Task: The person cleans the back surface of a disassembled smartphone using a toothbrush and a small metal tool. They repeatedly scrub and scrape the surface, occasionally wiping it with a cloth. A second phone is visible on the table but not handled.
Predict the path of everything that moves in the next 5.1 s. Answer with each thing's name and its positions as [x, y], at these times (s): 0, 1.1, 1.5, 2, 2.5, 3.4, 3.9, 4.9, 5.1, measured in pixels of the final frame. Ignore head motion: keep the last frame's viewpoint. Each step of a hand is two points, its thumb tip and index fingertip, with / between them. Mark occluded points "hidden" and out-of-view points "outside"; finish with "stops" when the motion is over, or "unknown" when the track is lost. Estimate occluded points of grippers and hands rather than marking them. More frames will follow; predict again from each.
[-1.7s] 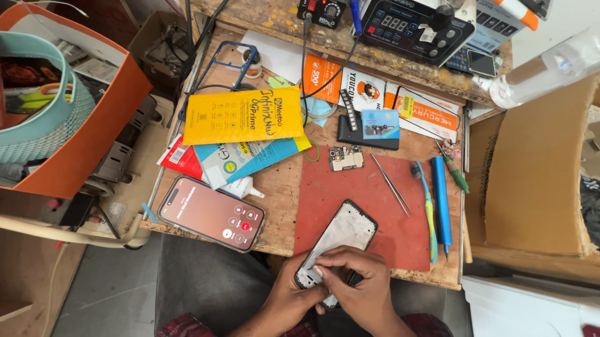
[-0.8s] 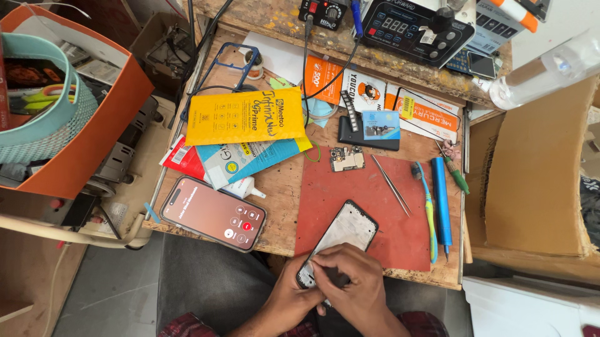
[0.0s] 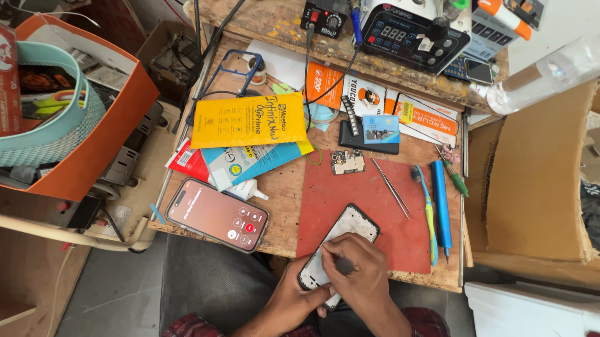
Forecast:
disassembled smartphone frame: [338, 247] [337, 252] [332, 259] stops
small metal blade: [321, 246] [333, 230] [338, 225] [348, 218] [357, 211] [353, 210] [353, 209] [336, 228] [348, 210]
right hand: [322, 254]/[327, 251] [317, 254]/[325, 253] [339, 228]/[345, 228] [334, 238]/[340, 238] [364, 209]/[366, 205] [354, 208]/[360, 208] [357, 205]/[361, 207] [354, 226]/[347, 224] [358, 211]/[355, 209]

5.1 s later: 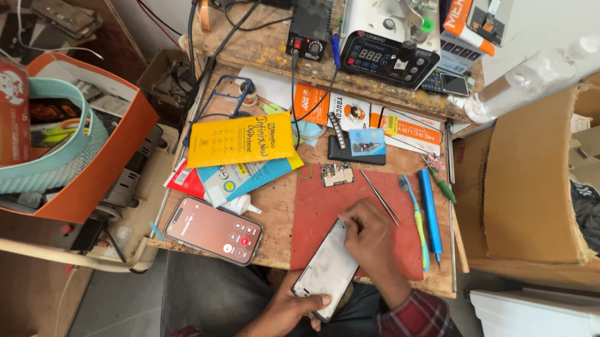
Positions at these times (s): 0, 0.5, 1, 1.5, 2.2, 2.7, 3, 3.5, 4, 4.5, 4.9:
blue and green toothbrush: [418, 221] [418, 221] [418, 221] [418, 221] [418, 221] [418, 221] [418, 221] [418, 221] [407, 226] [347, 257] [330, 257]
small metal blade: [339, 218] [313, 258] [331, 230] [327, 237] [322, 247] [344, 239] [357, 234] [378, 226] [383, 222] stops
left hand: [327, 297]/[329, 282] [328, 299]/[330, 284] [325, 298]/[326, 285] [326, 300]/[327, 287] [327, 306]/[326, 294] [326, 306]/[328, 288] [327, 309]/[329, 292] [321, 298]/[324, 273] [318, 295]/[326, 267] stops
right hand: [349, 219]/[346, 218] [330, 256]/[328, 253] [336, 238]/[337, 236] [320, 263]/[320, 261] [326, 248]/[330, 248] [317, 265]/[320, 263] [338, 241]/[337, 239] [382, 225]/[379, 217] [393, 225]/[394, 214] [354, 261]/[340, 252] [337, 271]/[325, 265]

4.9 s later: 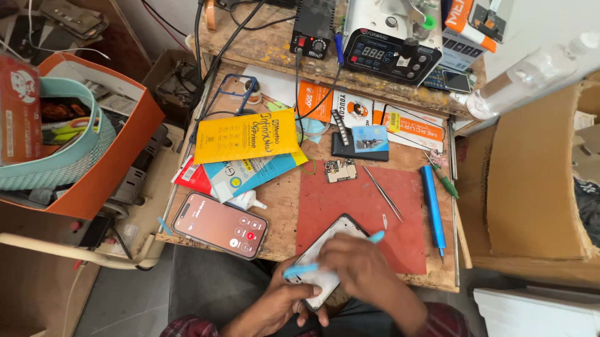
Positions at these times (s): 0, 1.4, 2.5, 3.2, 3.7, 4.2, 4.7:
disassembled smartphone frame: [326, 261] [330, 262] hidden [348, 270] [260, 251] [245, 248] [230, 248]
blue and green toothbrush: [334, 255] [392, 234] [469, 246] [402, 273] [415, 271] [391, 251] [352, 280]
left hand: [318, 291]/[327, 263] [316, 293]/[325, 258] [308, 285]/[322, 262] [344, 296]/[352, 270] [267, 247]/[273, 216] [252, 248]/[258, 212] [242, 258]/[234, 216]
right hand: [340, 268]/[329, 262] [390, 240]/[378, 234] [461, 241]/[455, 234] [386, 255]/[368, 256] [389, 269]/[378, 243] [371, 265]/[353, 235] [338, 284]/[314, 255]

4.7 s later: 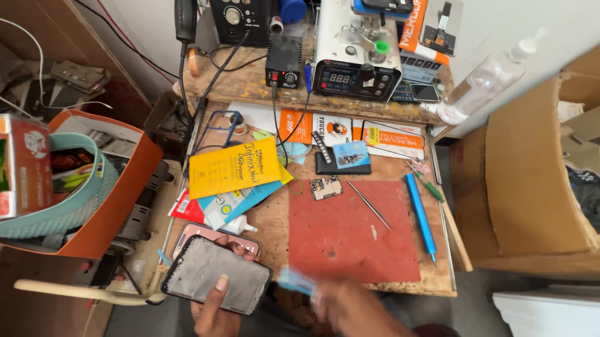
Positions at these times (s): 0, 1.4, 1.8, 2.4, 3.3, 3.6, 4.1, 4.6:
disassembled smartphone frame: [217, 275] [331, 290] [333, 285] [312, 292] [304, 299] stops
blue and green toothbrush: [330, 297] [329, 237] [334, 232] [348, 213] [331, 239] [339, 229] [338, 229] [367, 219]
left hand: [227, 284]/[220, 244] [331, 262]/[327, 244] [332, 264]/[328, 243] [314, 258]/[341, 251] [294, 223]/[344, 256] [302, 227]/[347, 277] [297, 227]/[342, 273] [296, 230]/[344, 265]
right hand: [325, 304]/[300, 277] [308, 251]/[303, 246] [318, 247]/[307, 243] [328, 240]/[323, 239] [322, 259]/[320, 259] [323, 253]/[317, 251] [326, 258]/[319, 259] [338, 243]/[330, 238]

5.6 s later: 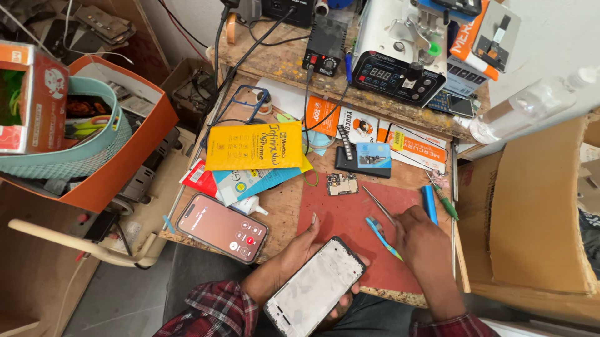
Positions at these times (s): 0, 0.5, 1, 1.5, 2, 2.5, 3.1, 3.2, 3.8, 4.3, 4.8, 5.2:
metal tweezers: [383, 210] [396, 206] [362, 260] [311, 307] [310, 310] [311, 310] [316, 309] [314, 309] [310, 313] [304, 314] [299, 308] [297, 307]
left hand: [315, 217]/[368, 263] [320, 221]/[367, 264] [328, 238]/[359, 258] [329, 232]/[357, 249] [330, 231]/[359, 249] [330, 232]/[359, 251] [330, 232]/[359, 250] [330, 232]/[359, 252] [333, 234]/[360, 256] [332, 234]/[358, 256] [335, 235]/[360, 259] [335, 238]/[361, 261]
right hand: [396, 222]/[397, 220] [414, 219]/[418, 198] [351, 275]/[352, 265] [299, 316]/[300, 305] [296, 314]/[297, 303] [295, 314]/[295, 306] [298, 312]/[302, 306] [298, 315]/[301, 309] [291, 323]/[294, 312] [287, 319]/[289, 313] [286, 312]/[287, 311] [287, 310]/[286, 309]

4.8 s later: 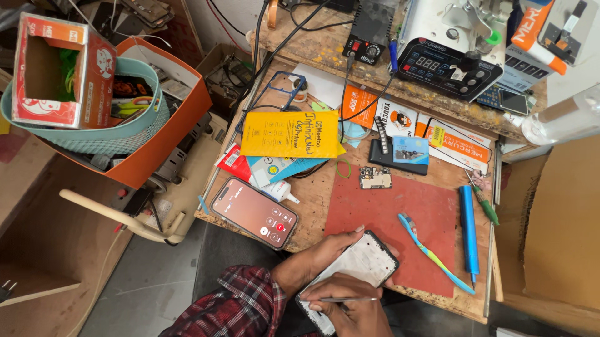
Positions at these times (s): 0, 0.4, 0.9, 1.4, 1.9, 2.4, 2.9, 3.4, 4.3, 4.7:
metal tweezers: [339, 300] [337, 298] [340, 293] [341, 295] [341, 296] [341, 298] [324, 294] [328, 288] [327, 303] [339, 279]

